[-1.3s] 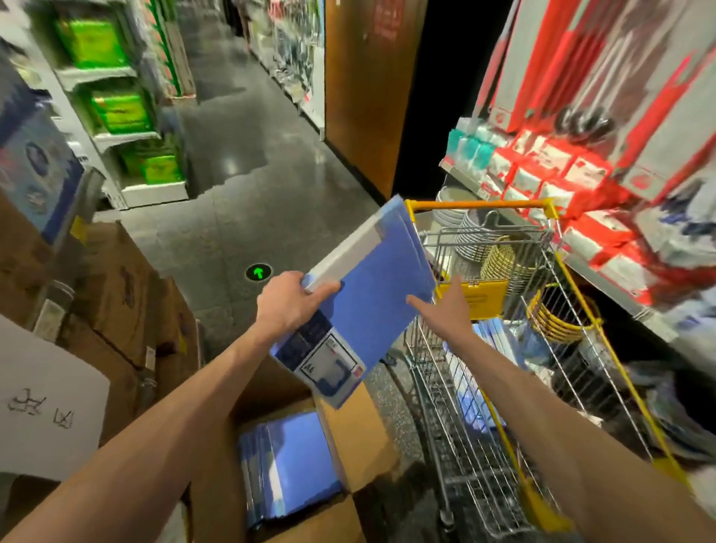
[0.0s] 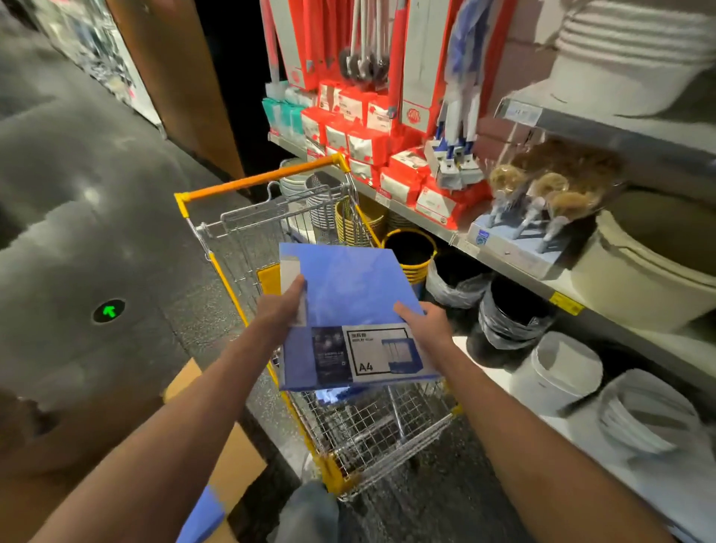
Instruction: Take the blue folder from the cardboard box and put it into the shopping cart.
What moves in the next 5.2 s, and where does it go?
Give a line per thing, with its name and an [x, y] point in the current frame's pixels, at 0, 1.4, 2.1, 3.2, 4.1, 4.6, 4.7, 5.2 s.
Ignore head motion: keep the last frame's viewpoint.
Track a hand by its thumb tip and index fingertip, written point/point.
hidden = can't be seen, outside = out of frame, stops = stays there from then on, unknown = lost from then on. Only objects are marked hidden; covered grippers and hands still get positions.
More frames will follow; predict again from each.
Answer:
blue A4 folder bunch: [204, 515] [204, 515] [204, 515] [204, 515] [204, 515] [204, 515] [179, 491] [184, 478]
left hand: [306, 272]/[294, 302] [345, 301]/[332, 322] [274, 353]/[273, 365] outside [138, 534]/[135, 539] [176, 526]/[151, 533] [171, 524]/[150, 534] [164, 507]/[179, 499]
right hand: [397, 304]/[402, 317] [371, 308]/[385, 305] [305, 354]/[308, 345] outside [166, 504]/[174, 504] [189, 495]/[197, 498] [188, 496]/[197, 497] [165, 482]/[183, 474]

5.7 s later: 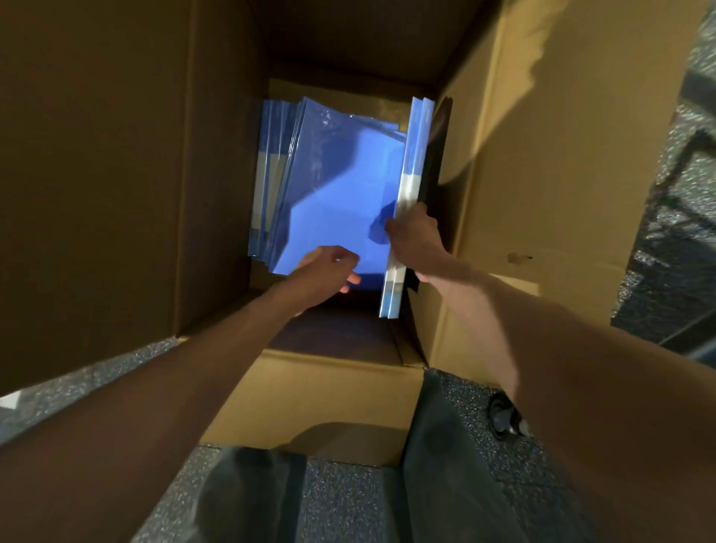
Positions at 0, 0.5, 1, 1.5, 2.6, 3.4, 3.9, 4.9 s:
blue A4 folder bunch: [407, 204] [411, 228] hidden hidden hidden hidden hidden outside
left hand: [356, 256]/[362, 261] [343, 199]/[353, 173] unknown
right hand: [395, 221]/[409, 218] [440, 239]/[434, 241] unknown

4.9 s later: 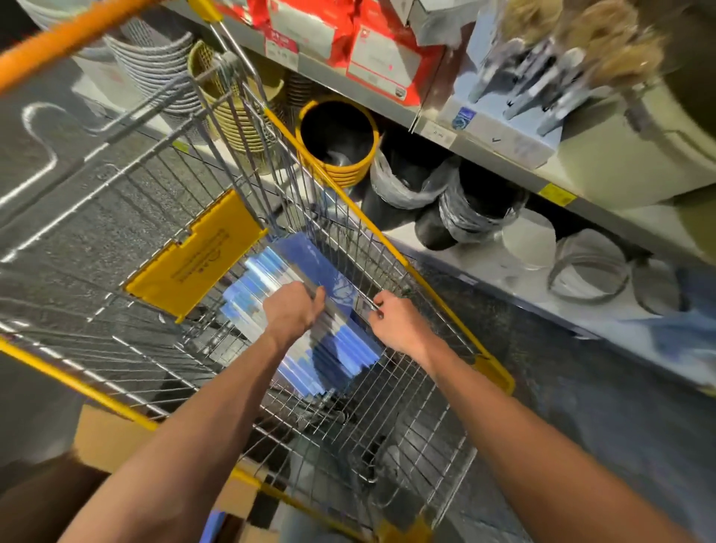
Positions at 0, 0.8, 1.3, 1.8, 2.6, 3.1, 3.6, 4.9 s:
blue A4 folder bunch: [213, 526] [213, 526] [213, 526] [213, 526] [213, 526] [152, 533] [160, 520] [175, 483]
left hand: [323, 282]/[309, 311] outside outside outside outside outside outside outside
right hand: [372, 311]/[377, 303] [316, 529]/[312, 514] outside outside outside [178, 510]/[182, 512] [165, 525]/[179, 508] [159, 509]/[165, 498]

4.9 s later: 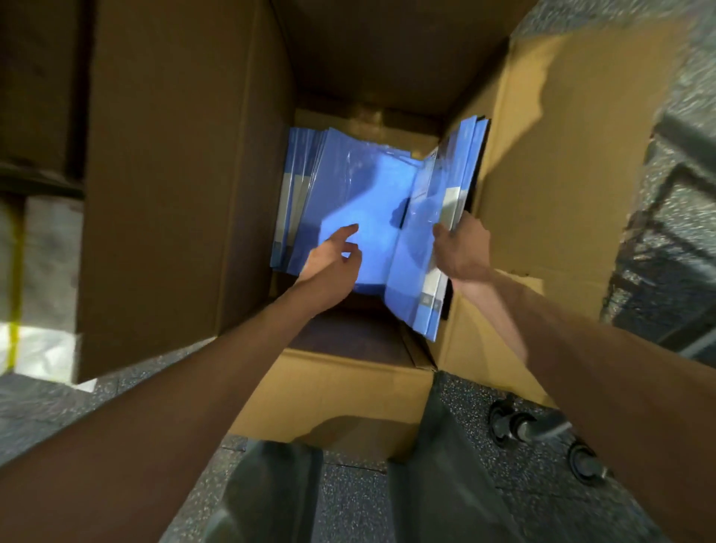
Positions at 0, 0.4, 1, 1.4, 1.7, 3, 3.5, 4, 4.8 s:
blue A4 folder bunch: [439, 226] [487, 219] hidden hidden hidden hidden hidden hidden outside
left hand: [354, 249]/[355, 224] [462, 84]/outside unknown
right hand: [444, 225]/[447, 226] [572, 185]/[548, 192] unknown

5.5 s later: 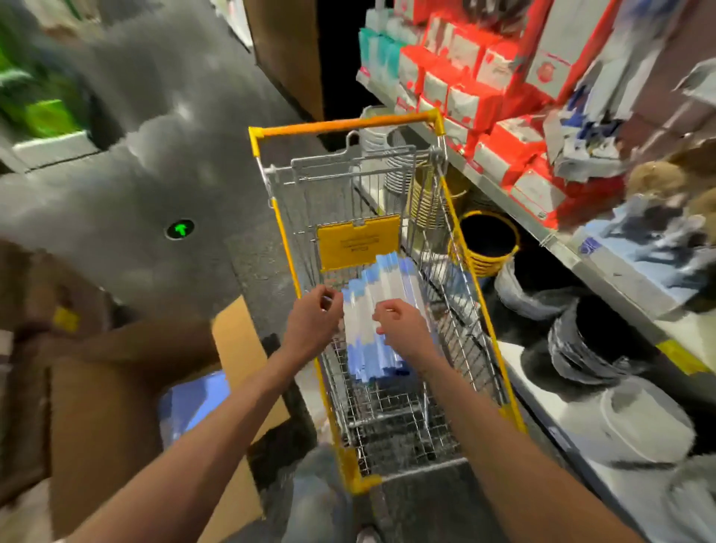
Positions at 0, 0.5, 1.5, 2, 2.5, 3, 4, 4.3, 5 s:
blue A4 folder bunch: [199, 405] [199, 405] [199, 405] [199, 405] [199, 405] [200, 412] [224, 394] [198, 393] [136, 338]
left hand: [340, 294]/[339, 306] [148, 445]/[153, 454] [45, 458]/[56, 465] [139, 449]/[137, 451] [181, 443]/[174, 442] [182, 436]/[178, 441] [200, 431]/[200, 421] [159, 404]/[154, 392] [95, 328]/[82, 322]
right hand: [377, 307]/[374, 313] [200, 431]/[202, 437] [94, 440]/[106, 441] [170, 433]/[173, 436] [209, 428]/[213, 428] [205, 420]/[208, 424] [217, 393]/[224, 395] [196, 386]/[200, 389] [110, 323]/[120, 318]

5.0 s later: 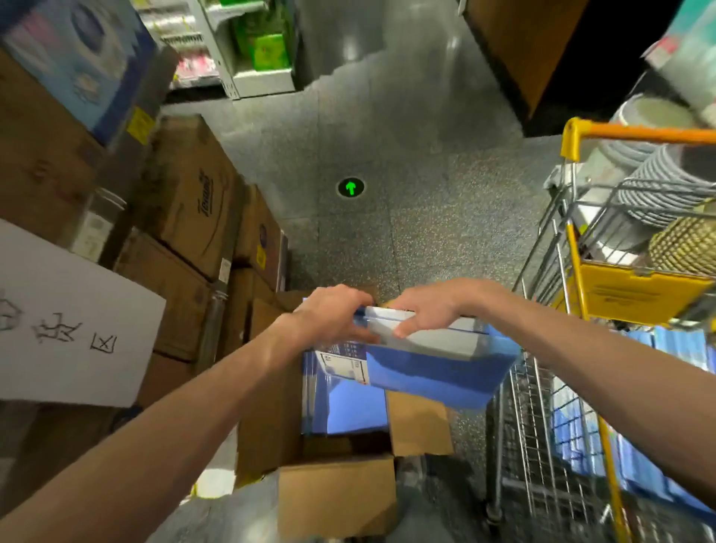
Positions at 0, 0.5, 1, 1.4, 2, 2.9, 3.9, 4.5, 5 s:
blue A4 folder bunch: [416, 360] [333, 405] [616, 438] outside outside outside outside stops
left hand: [382, 334]/[365, 318] [338, 380]/[296, 366] [511, 427]/[458, 435] outside outside outside outside outside [306, 539]/[311, 542]
right hand: [396, 333]/[399, 327] [422, 361]/[424, 284] [687, 521]/outside outside outside outside outside outside/[635, 541] [376, 519]/[372, 525]

